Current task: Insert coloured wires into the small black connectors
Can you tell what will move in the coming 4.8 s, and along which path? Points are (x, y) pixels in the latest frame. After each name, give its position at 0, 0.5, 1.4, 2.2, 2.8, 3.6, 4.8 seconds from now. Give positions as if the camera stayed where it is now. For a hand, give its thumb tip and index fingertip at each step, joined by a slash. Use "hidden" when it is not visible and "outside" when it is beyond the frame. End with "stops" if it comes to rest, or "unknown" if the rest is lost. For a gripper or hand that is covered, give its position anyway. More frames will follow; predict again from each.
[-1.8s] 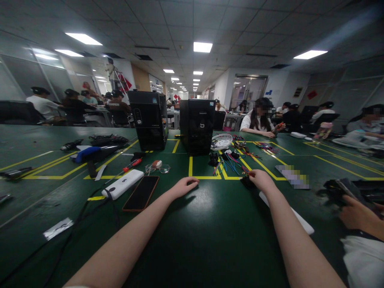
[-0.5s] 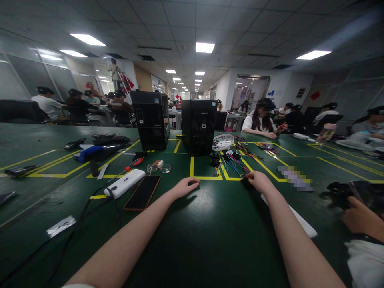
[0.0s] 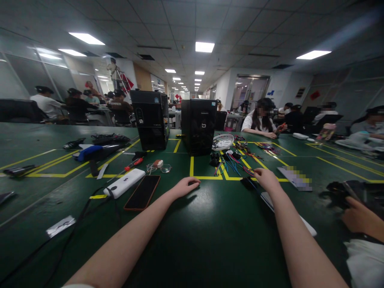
small black connector: (245, 182) (245, 182) (245, 182) (245, 182) (245, 182) (245, 182) (197, 183)
bunch of coloured wires: (255, 190) (255, 190) (255, 190) (255, 190) (255, 190) (255, 190) (210, 186)
left hand: (199, 184)/(202, 183) (199, 184)/(202, 183) (198, 184)/(201, 183) (199, 184)/(202, 183) (199, 184)/(202, 183) (199, 184)/(202, 183) (194, 177)/(197, 175)
right hand: (255, 174)/(252, 173) (256, 180)/(251, 176) (253, 180)/(249, 177) (255, 177)/(252, 176) (257, 182)/(252, 180) (257, 181)/(252, 180) (204, 190)/(201, 179)

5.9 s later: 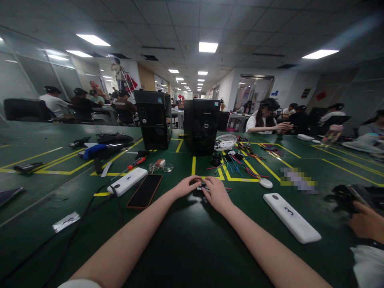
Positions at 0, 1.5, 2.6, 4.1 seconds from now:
left hand: (200, 183)/(203, 178) (201, 194)/(201, 185) stops

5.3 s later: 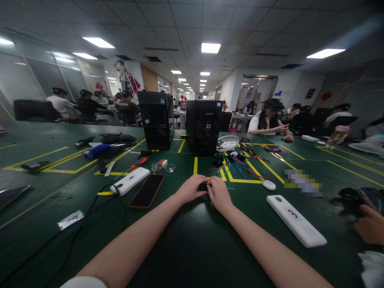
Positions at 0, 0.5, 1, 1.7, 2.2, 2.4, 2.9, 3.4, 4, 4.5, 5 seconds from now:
small black connector: (202, 187) (202, 187) (199, 181) (198, 183) (200, 186) (199, 186) (207, 188) (242, 184) (248, 183) stops
bunch of coloured wires: (209, 196) (209, 196) (208, 196) (207, 194) (205, 201) (207, 194) (215, 189) (251, 182) hidden hidden hidden
left hand: (208, 194)/(210, 183) (209, 195)/(210, 183) (204, 185)/(203, 177) (202, 187)/(201, 179) (198, 175)/(201, 175) (193, 172)/(197, 173) (200, 178)/(205, 180) (205, 184)/(206, 186) (205, 186)/(206, 187) stops
right hand: (209, 186)/(207, 186) (210, 185)/(207, 186) (210, 185)/(207, 185) (204, 198)/(205, 194) (210, 202)/(208, 200) (209, 195)/(205, 194) (208, 191)/(210, 182) (241, 184)/(248, 186) (255, 176)/(254, 172) (253, 176)/(251, 176) (257, 176)/(257, 176)

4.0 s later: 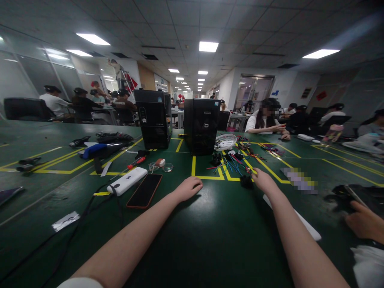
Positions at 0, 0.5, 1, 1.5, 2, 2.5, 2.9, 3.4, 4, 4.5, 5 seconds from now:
right hand: (253, 174)/(252, 171) (250, 174)/(249, 174) (254, 175)/(254, 175) (254, 177)/(253, 176) (251, 178)/(249, 179) (249, 179)/(249, 181) (251, 174)/(249, 176) (248, 178)/(244, 174) (247, 174)/(245, 177) (255, 182)/(249, 181) (251, 187)/(247, 184)

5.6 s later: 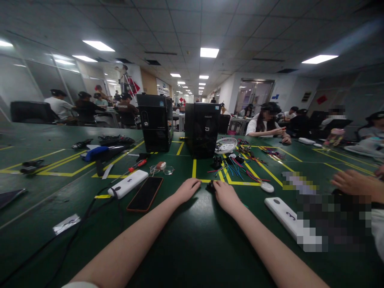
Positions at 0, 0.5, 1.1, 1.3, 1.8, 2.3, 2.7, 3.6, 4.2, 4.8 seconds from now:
small black connector: (210, 187) (197, 189) (197, 191) (197, 190) (198, 191) (198, 189) (197, 188) stops
bunch of coloured wires: (234, 198) (213, 193) (214, 193) (214, 193) (216, 193) (215, 190) (216, 190) (214, 192) (213, 193) (211, 194)
left hand: (200, 183)/(202, 184) (194, 180)/(199, 180) (194, 180)/(199, 179) (196, 180)/(199, 177) (197, 182)/(200, 178) (200, 192)/(203, 183) (202, 193)/(202, 185) (201, 195)/(200, 188) (198, 192)/(198, 184) (200, 196)/(199, 189)
right hand: (217, 191)/(213, 183) (203, 196)/(198, 188) (201, 199)/(198, 189) (201, 198)/(198, 188) (201, 198)/(197, 188) (206, 192)/(203, 185) (204, 191)/(201, 189) (202, 189)/(200, 188) (197, 201)/(197, 199) (205, 190)/(203, 191)

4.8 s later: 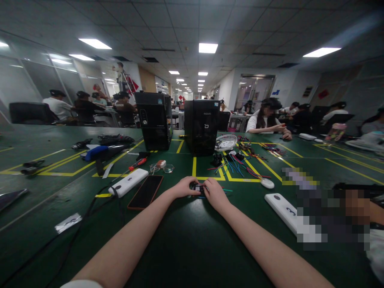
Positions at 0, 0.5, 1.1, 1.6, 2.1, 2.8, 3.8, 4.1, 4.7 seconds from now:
small black connector: (195, 186) (195, 184) (198, 186) (199, 186) (199, 183) (196, 183) (197, 185) (201, 187) (233, 183)
bunch of coloured wires: (211, 191) (208, 193) (208, 193) (208, 193) (206, 196) (204, 196) (203, 199) (214, 191) (243, 184)
left hand: (200, 193)/(199, 186) (199, 191)/(199, 184) (201, 190)/(203, 183) (204, 191)/(206, 184) (203, 189)/(201, 181) (200, 187)/(199, 178) (193, 174)/(196, 176) (197, 178)/(199, 181) (202, 185)/(204, 184)
right hand: (205, 187)/(203, 188) (202, 189)/(200, 189) (204, 187)/(202, 183) (205, 184)/(203, 185) (208, 181)/(205, 182) (203, 200)/(200, 195) (208, 199)/(203, 197) (205, 190)/(207, 184) (237, 188)/(240, 186)

